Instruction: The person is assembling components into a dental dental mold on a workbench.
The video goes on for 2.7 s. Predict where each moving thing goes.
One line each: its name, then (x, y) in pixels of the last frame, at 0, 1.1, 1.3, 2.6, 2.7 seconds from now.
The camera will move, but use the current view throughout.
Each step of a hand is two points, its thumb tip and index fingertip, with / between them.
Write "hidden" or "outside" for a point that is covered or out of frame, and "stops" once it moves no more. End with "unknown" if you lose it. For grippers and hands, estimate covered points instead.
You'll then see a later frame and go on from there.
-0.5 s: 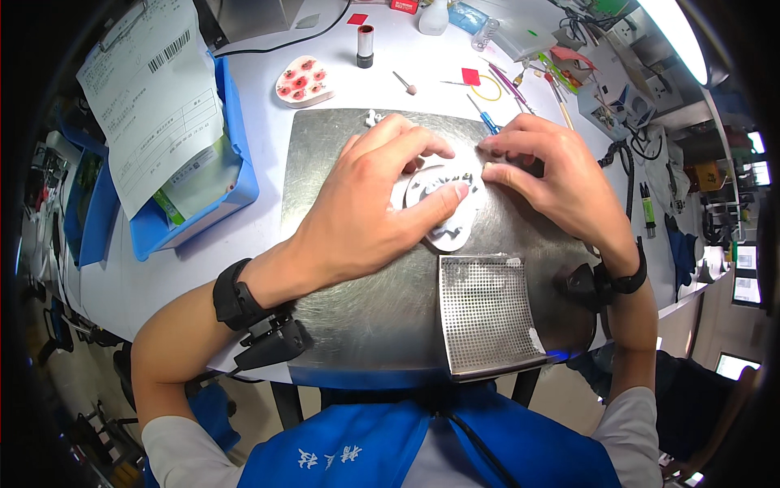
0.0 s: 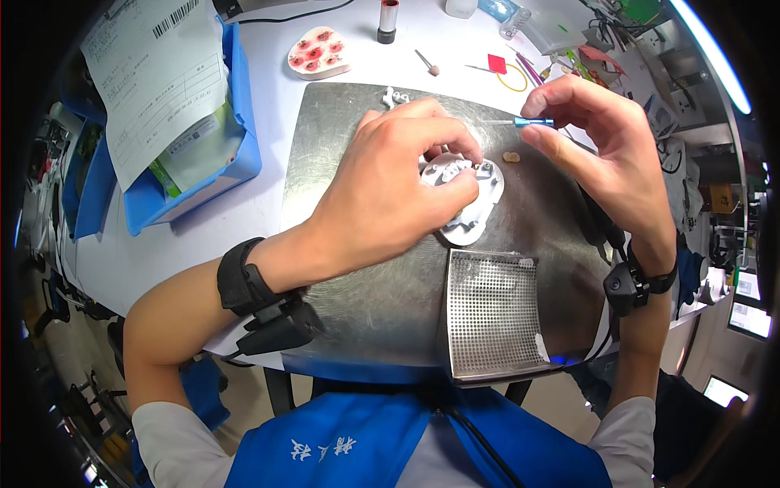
white dental model: (463, 199) (465, 210) (470, 205) (444, 202) (449, 202)
blue-handled metal tool: (524, 122) (471, 174) (473, 171) hidden hidden
left hand: (459, 179)/(465, 158) (479, 184)/(467, 161) (477, 178)/(461, 161) (471, 180)/(468, 163) (472, 183)/(468, 166)
right hand: (529, 137)/(532, 117) (492, 174)/(518, 163) (493, 171)/(516, 161) (484, 183)/(487, 162) (488, 186)/(490, 162)

